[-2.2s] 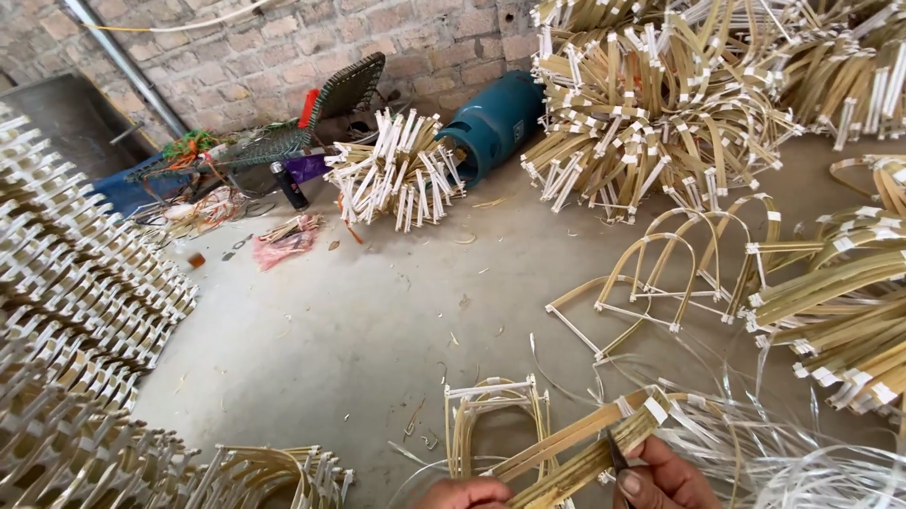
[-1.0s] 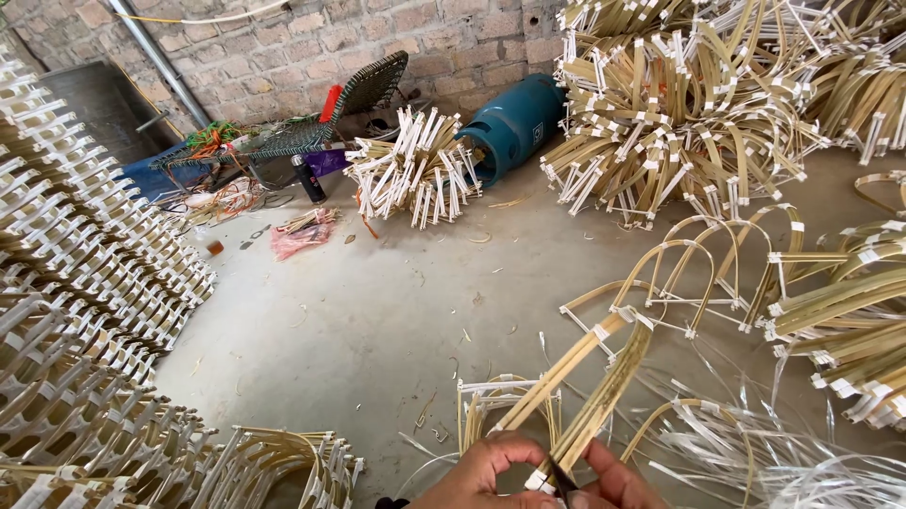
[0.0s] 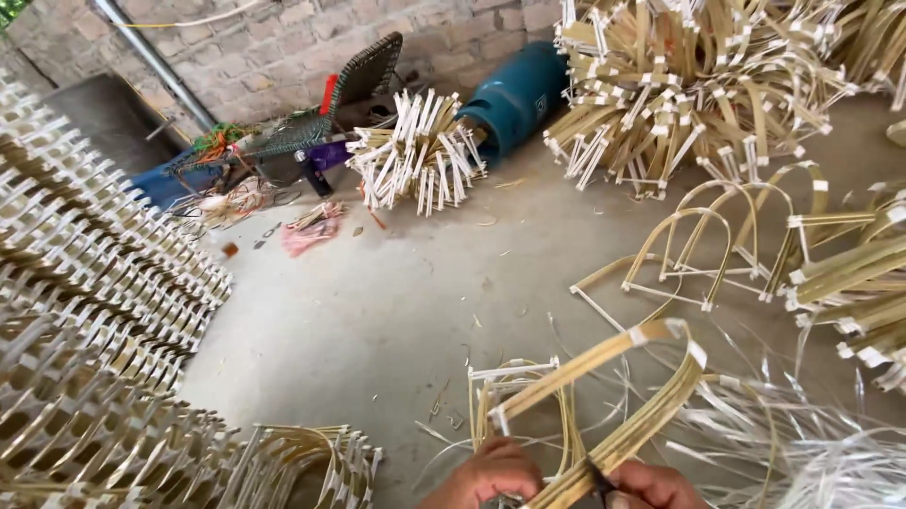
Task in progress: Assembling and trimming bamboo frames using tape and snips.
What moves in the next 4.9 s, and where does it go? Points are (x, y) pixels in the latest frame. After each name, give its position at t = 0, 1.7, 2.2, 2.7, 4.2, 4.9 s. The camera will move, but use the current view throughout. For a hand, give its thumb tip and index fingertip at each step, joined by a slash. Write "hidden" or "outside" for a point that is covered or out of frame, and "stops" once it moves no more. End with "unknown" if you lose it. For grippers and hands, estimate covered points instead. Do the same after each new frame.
U-shaped bamboo frame with white tape: (609, 407) (622, 408) (632, 452) (610, 403) (619, 462) (627, 423)
black metal snips: hidden hidden (662, 470) (596, 487) (696, 477) (628, 495)
left hand: outside/(523, 505) (566, 477)/(568, 477) (547, 489)/(551, 488) (560, 484)/(564, 476) (560, 471)/(596, 491) (557, 508)/(572, 504)

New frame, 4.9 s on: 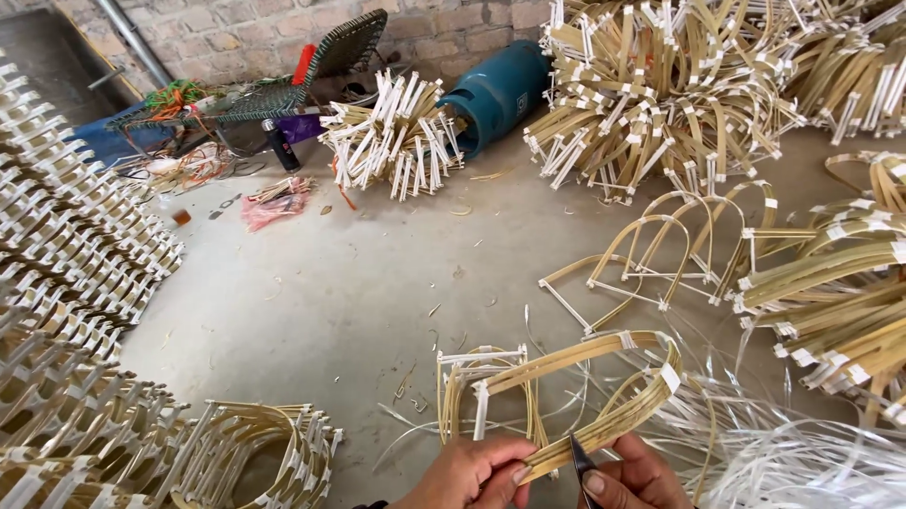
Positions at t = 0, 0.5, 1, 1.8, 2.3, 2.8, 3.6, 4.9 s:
U-shaped bamboo frame with white tape: (587, 399) (574, 399) (570, 404) (556, 397) (550, 398) (579, 450) (553, 427) (559, 424)
black metal snips: (583, 467) (573, 463) (584, 471) (558, 460) (570, 466) (624, 454) (589, 466) (610, 474)
left hand: (522, 474)/(535, 471) (507, 472)/(518, 457) (506, 479)/(510, 462) (529, 458)/(540, 461) (533, 468)/(537, 466) (517, 469)/(524, 469) (510, 475)/(506, 467) (504, 470)/(501, 463)
right hand: (588, 478)/(581, 421) (583, 476)/(585, 424) (591, 481)/(593, 428) (565, 475)/(562, 402) (578, 479)/(572, 414) (629, 467)/(612, 446) (593, 480)/(584, 449) (606, 483)/(603, 444)

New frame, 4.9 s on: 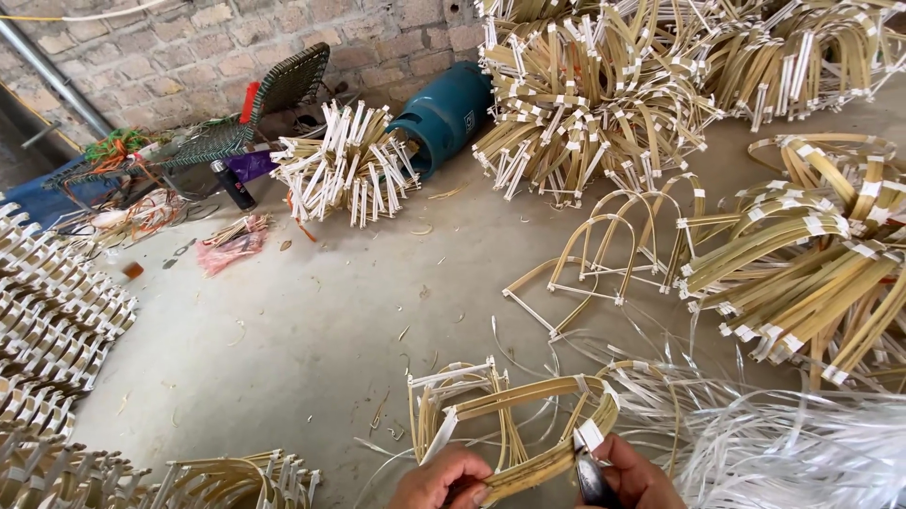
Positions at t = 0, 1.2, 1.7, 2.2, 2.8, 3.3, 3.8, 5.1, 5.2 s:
U-shaped bamboo frame with white tape: (535, 433) (496, 406) (516, 401) (519, 387) (519, 412) (448, 391) (541, 416) (583, 392) (587, 392)
black metal snips: (590, 476) (636, 392) (570, 472) (553, 479) (582, 471) (548, 460) (607, 418) (568, 450) (570, 452)
left hand: (484, 487)/(480, 480) (505, 465)/(506, 455) (521, 467)/(510, 460) (518, 464)/(508, 458) (506, 492)/(500, 485) (472, 381)/(461, 380) unknown
right hand: (586, 486)/(582, 446) (631, 400)/(634, 362) (567, 465)/(544, 418) (547, 473)/(532, 418) (580, 472)/(557, 443) (558, 457)/(548, 445) (608, 408)/(596, 404) (568, 470)/(564, 430) (570, 474)/(569, 430)

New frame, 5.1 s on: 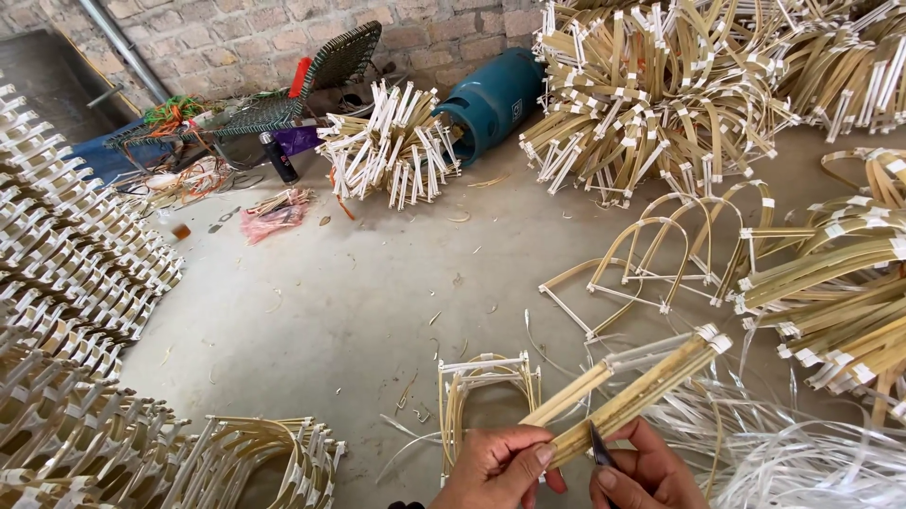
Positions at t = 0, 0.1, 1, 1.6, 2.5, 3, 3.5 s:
U-shaped bamboo frame with white tape: (623, 396) (628, 396) (613, 404) (589, 383) (608, 403) (617, 420) (613, 410)
black metal snips: (600, 452) (602, 455) (602, 472) (599, 446) (574, 474) (600, 465) (577, 477)
left hand: (547, 445)/(563, 457) (549, 448)/(564, 459) (541, 477)/(550, 475) (532, 453)/(543, 445) (550, 476)/(568, 458) (552, 494)/(564, 473) (547, 488)/(563, 477)
right hand: (600, 472)/(597, 432) (602, 477)/(603, 433) (607, 492)/(596, 454) (605, 473)/(596, 416) (577, 494)/(571, 421) (608, 491)/(599, 458) (593, 494)/(582, 438)

